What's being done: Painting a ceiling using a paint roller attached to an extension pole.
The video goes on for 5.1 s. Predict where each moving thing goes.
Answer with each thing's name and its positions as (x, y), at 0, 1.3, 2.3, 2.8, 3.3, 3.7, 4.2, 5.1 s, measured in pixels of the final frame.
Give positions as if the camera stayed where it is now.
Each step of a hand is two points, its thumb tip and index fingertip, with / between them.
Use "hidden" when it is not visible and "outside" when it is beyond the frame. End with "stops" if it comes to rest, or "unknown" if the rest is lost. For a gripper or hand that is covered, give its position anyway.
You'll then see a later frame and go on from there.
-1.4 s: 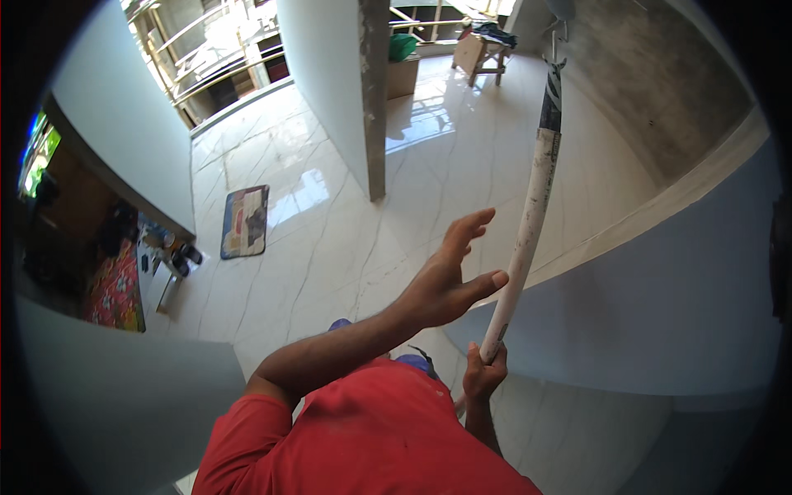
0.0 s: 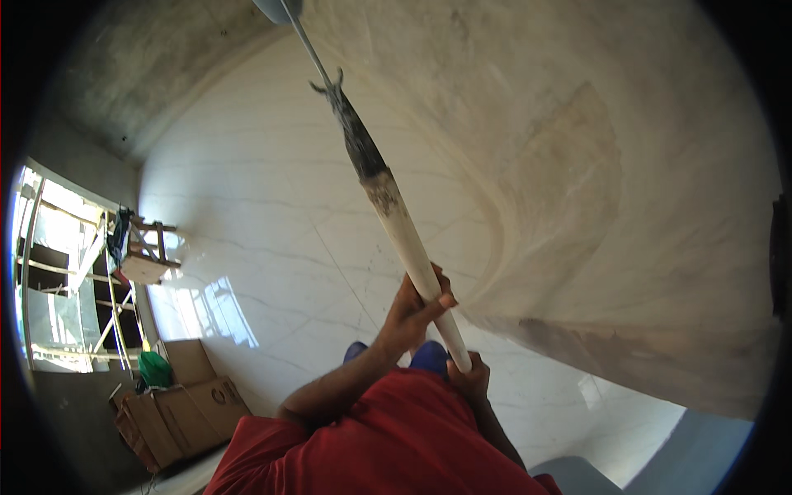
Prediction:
paint roller on white extension pole: (387, 210) (479, 196) (441, 178) (509, 223) (562, 169) (629, 116) hidden hidden
left hand: (450, 299)/(439, 270) (449, 302)/(458, 275) (432, 300)/(441, 264) (379, 285)/(412, 259) (463, 228)/(481, 197) (516, 205)/(543, 163) (373, 249)/(383, 233) (384, 229)/(389, 218)
right hand: (450, 362)/(461, 356) (414, 373)/(436, 370) (392, 344)/(402, 342) (366, 295)/(386, 297) (362, 293)/(377, 297) (370, 287)/(395, 292) (574, 172)/(615, 206) (532, 55)/(584, 103)

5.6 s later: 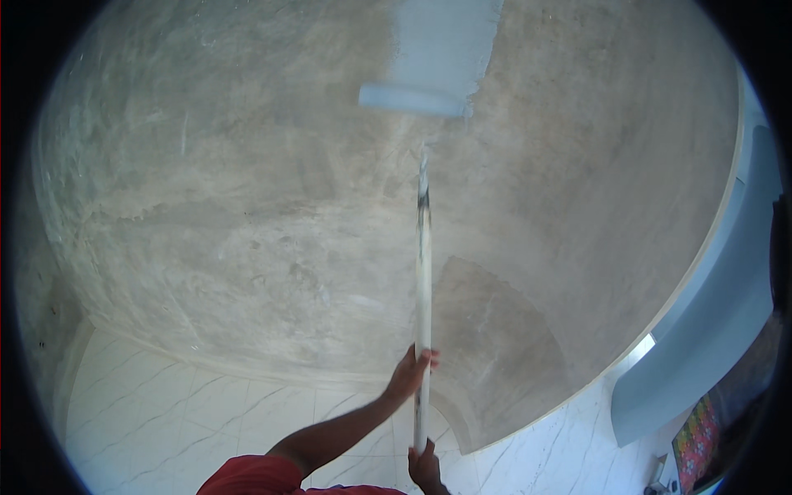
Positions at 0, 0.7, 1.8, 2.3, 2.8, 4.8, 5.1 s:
paint roller on white extension pole: (424, 241) (414, 301) outside (387, 112) (387, 349) (416, 361) (473, 234)
left hand: (422, 350)/(428, 348) (427, 390)/(429, 400) (311, 310)/(305, 298) (355, 297)/(354, 279) (402, 423)/(401, 431) (419, 450)/(415, 455) (468, 347)/(460, 353)
right hand: (410, 448)/(427, 437) (413, 481)/(437, 465) (402, 17)/(407, 39) (370, 360)/(379, 359) outside outside (434, 444)/(435, 449)

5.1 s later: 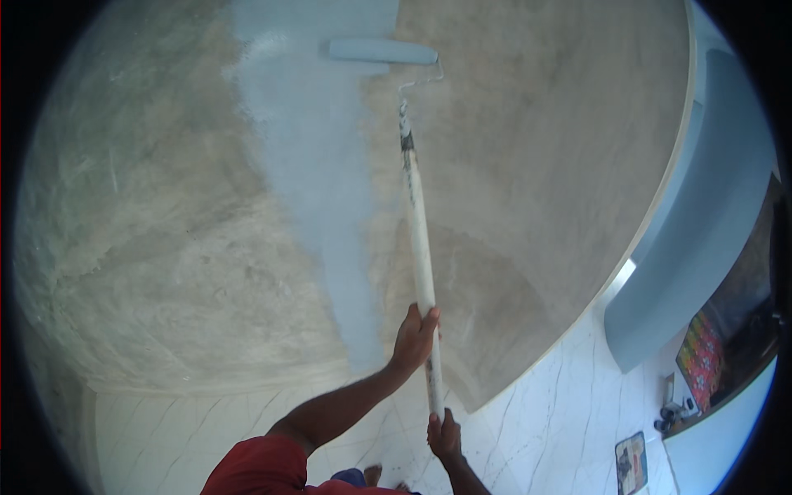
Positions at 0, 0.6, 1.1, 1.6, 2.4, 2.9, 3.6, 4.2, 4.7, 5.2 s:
paint roller on white extension pole: (415, 192) outside outside (378, 72) (389, 233) outside outside (391, 118) outside outside
left hand: (434, 308)/(429, 316) (431, 90)/(416, 95) (367, 181)/(365, 179) (376, 216)/(375, 212) (415, 356)/(418, 361) (368, 277)/(351, 251) (331, 371)/(325, 367) (358, 386)/(353, 381) (342, 397)/(337, 390) (336, 404)/(330, 399)
right hand: (431, 414)/(434, 418) (461, 142)/(458, 174) outside/(383, 24) (389, 297)/(398, 303) (429, 430)/(435, 423) (395, 199)/(402, 218) (449, 13)/(458, 49) (404, 335)/(408, 342) (415, 98)/(418, 127) (391, 3)/(398, 39)

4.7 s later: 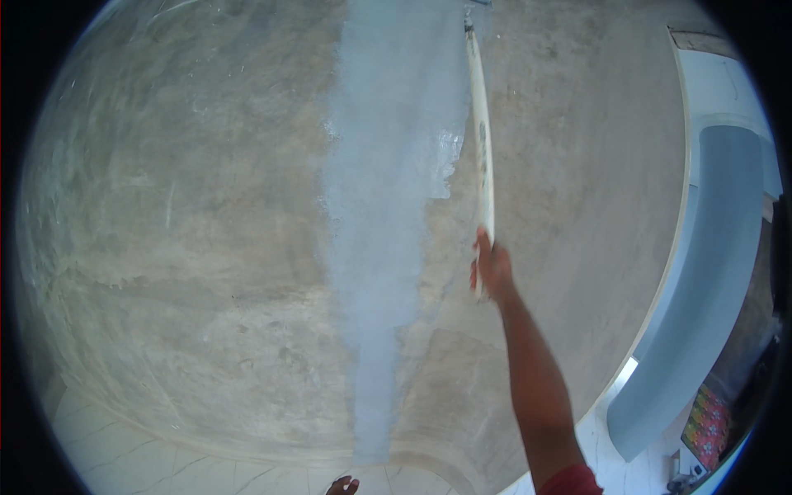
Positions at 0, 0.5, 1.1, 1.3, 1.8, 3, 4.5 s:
paint roller on white extension pole: (476, 77) (480, 48) (469, 167) (470, 101) (477, 44) (417, 435) (416, 461)
left hand: (358, 483)/(351, 476) (349, 489)/(340, 484) outside outside (348, 490)/(342, 485) (441, 492)/(432, 494) outside
right hand: (482, 228)/(476, 251) (477, 139)/(474, 171) (479, 357)/(478, 369) (486, 271)/(483, 292) (491, 137)/(488, 171) outside outside

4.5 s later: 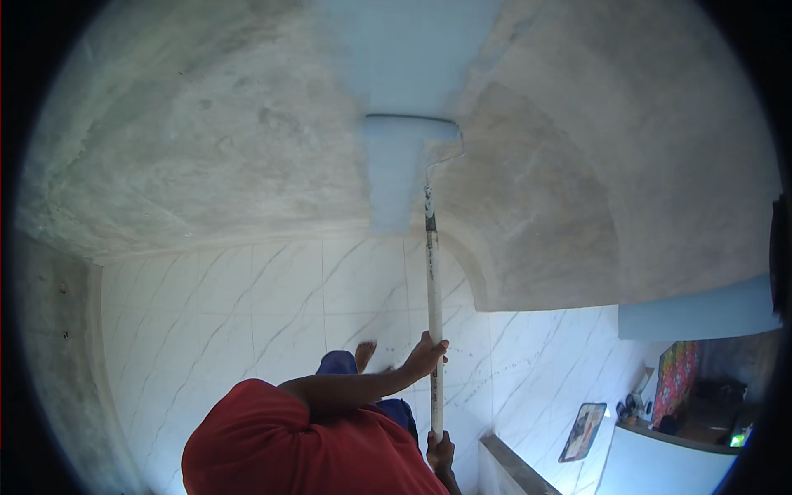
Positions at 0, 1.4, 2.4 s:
paint roller on white extension pole: (433, 257) (402, 283) outside
left hand: (447, 339)/(439, 340) (414, 329)/(411, 335) (406, 67)/(400, 83)
right hand: (429, 432)/(435, 437) (404, 422)/(411, 423) (375, 280)/(390, 276)

